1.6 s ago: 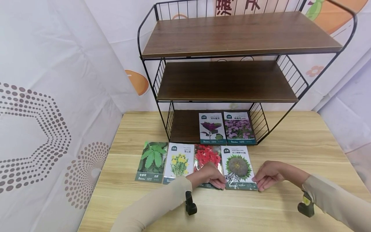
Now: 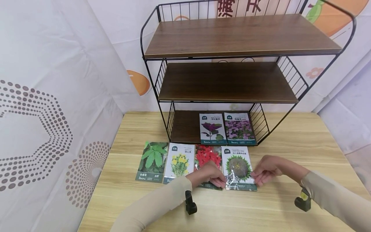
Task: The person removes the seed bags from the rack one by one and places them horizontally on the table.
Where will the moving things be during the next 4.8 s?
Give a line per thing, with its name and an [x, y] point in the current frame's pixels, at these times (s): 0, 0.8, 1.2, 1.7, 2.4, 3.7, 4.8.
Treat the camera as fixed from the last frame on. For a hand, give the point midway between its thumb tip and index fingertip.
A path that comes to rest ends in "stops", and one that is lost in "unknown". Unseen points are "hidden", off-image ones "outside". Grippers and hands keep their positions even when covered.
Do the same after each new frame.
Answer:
left hand: [231, 183] [220, 152] [210, 142] [203, 139] [203, 139] [202, 140] [205, 142]
right hand: [257, 178] [237, 144] [233, 137] [232, 134] [231, 134] [231, 136] [230, 142]

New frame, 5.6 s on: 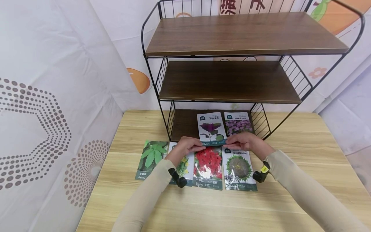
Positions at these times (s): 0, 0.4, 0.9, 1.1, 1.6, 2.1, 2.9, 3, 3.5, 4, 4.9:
purple-leaf plant seed packet: [212, 129] [212, 129] [215, 132] [218, 135] [227, 141] [234, 148] [246, 156] [247, 158] [253, 164] [258, 167] [263, 168]
left hand: [205, 142] [206, 143] [210, 148] [213, 150] [223, 158] [230, 164] [241, 175] [243, 176] [249, 182] [253, 186] [259, 187]
right hand: [231, 141] [232, 142] [235, 146] [238, 149] [248, 158] [255, 165] [269, 176] [271, 178] [280, 185] [285, 189] [292, 190]

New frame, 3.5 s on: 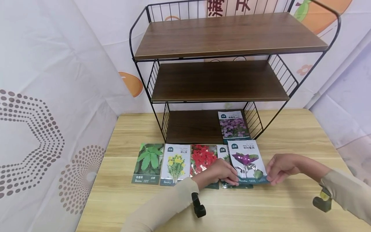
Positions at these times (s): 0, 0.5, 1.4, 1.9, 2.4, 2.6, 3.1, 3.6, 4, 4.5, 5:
purple-leaf plant seed packet: [247, 162] [252, 164] [257, 165] [260, 165] [263, 163] stops
left hand: [243, 180] [247, 183] [253, 184] [256, 183] [258, 181] stops
right hand: [273, 181] [278, 184] [285, 185] [288, 185] stops

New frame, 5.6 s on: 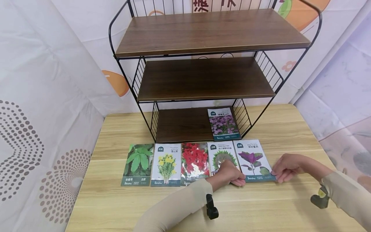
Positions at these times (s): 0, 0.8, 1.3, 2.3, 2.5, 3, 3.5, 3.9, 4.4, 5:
left hand: [250, 180] [248, 180] [248, 181] [242, 169] [238, 162] [224, 145] [219, 139] [218, 138] [218, 138] [210, 142]
right hand: [278, 176] [278, 177] [278, 177] [256, 153] [249, 144] [241, 134] [239, 131] [236, 131] [237, 132] [240, 133]

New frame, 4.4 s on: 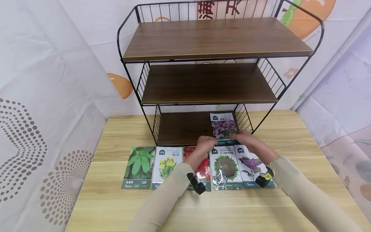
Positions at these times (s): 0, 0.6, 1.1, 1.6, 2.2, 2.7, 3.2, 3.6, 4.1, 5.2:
pink-purple flower seed packet: [225, 129] [224, 130] [223, 131] [223, 133] [223, 134] [223, 134] [224, 135] [225, 134] [226, 138] [238, 155]
left hand: [220, 142] [212, 146] [214, 146] [214, 144] [215, 145] [216, 146] [217, 148] [218, 150] [222, 155] [235, 175]
right hand: [239, 136] [241, 138] [245, 142] [241, 143] [239, 147] [240, 148] [241, 150] [242, 150] [245, 153] [262, 171]

